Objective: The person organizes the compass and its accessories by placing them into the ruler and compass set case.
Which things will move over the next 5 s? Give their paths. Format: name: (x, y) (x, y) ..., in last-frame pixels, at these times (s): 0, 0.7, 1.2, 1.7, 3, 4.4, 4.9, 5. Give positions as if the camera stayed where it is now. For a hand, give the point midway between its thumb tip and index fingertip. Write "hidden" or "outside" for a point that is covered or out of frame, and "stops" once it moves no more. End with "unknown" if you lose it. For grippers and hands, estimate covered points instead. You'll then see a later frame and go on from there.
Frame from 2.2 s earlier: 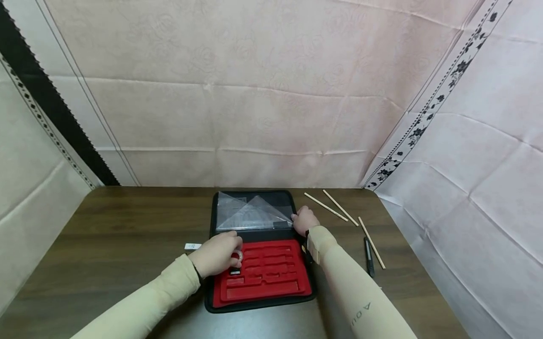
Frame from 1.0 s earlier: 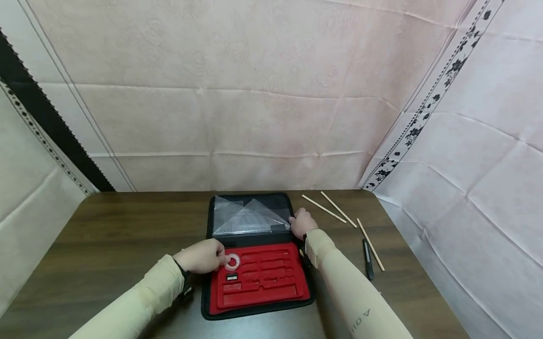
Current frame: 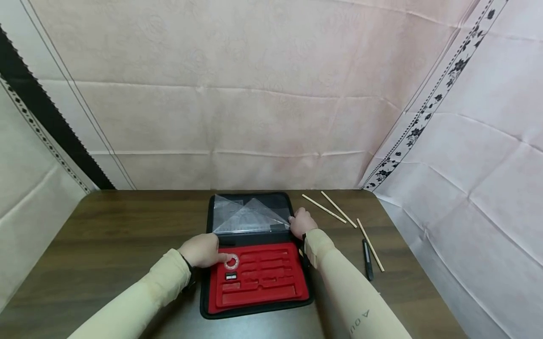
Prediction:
white eraser: (187, 251) (187, 251) (187, 251) (188, 250) (221, 261) (225, 277) stops
left hand: (220, 261) (207, 239) (188, 246) (186, 254) (220, 264) (220, 274) stops

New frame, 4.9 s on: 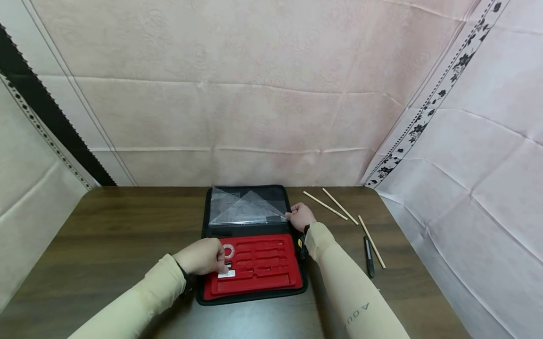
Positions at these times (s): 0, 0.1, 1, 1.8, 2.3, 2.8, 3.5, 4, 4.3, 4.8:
small metal compass attachment: hidden hidden hidden hidden (174, 275) (174, 273) hidden hidden hidden (249, 271)
left hand: (222, 270) (222, 271) (216, 266) (180, 277) (176, 281) (176, 278) (177, 270) (227, 260) (246, 265) (244, 271)

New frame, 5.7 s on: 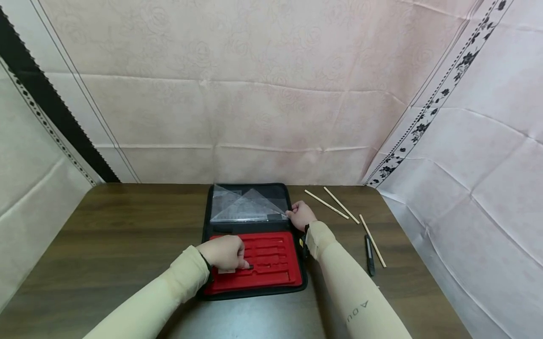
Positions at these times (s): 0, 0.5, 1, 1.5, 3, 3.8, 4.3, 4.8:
small metal compass attachment: hidden hidden hidden hidden hidden (183, 266) (212, 266) (241, 265)
left hand: (241, 266) (242, 265) (244, 261) (243, 261) (191, 273) (185, 271) (185, 264) (242, 252)

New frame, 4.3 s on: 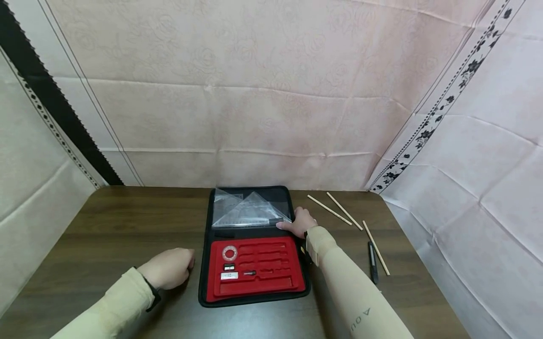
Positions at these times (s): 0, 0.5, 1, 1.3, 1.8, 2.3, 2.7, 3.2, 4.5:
small metal compass attachment: (214, 270) (243, 271) (271, 271) (270, 270) hidden hidden hidden hidden (267, 270)
left hand: (187, 269) (244, 257) (269, 273) (263, 272) (266, 270) (265, 269) (267, 268) (267, 269) (249, 260)

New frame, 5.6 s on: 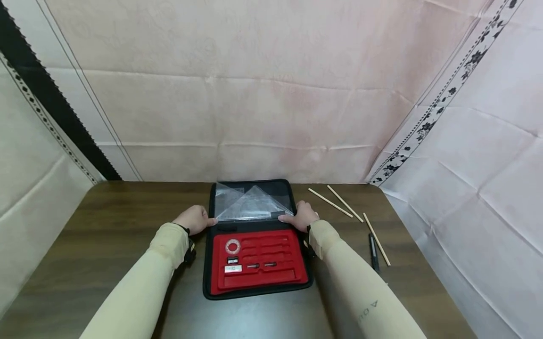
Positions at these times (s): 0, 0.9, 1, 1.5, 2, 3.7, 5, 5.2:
silver compass with black head: hidden (322, 229) (322, 229) (318, 229) (277, 231) hidden (265, 248) (265, 248)
right hand: (286, 215) (323, 236) (322, 236) (323, 239) (284, 235) unknown

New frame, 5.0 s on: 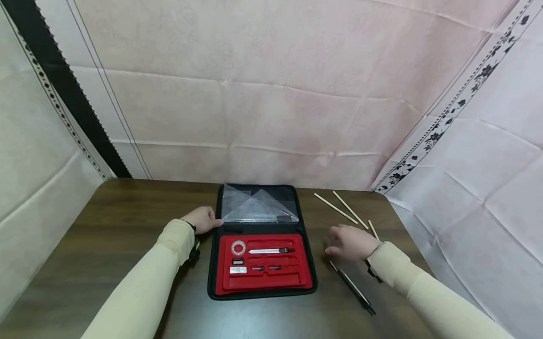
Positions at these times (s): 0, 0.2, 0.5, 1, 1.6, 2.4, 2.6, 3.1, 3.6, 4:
tiny wooden pencil: (333, 265) (333, 265) (330, 263) hidden hidden (293, 263) stops
right hand: (325, 245) (335, 261) (331, 265) (327, 259) (309, 246) (292, 262) (289, 266) (291, 269) (293, 276) (298, 273)

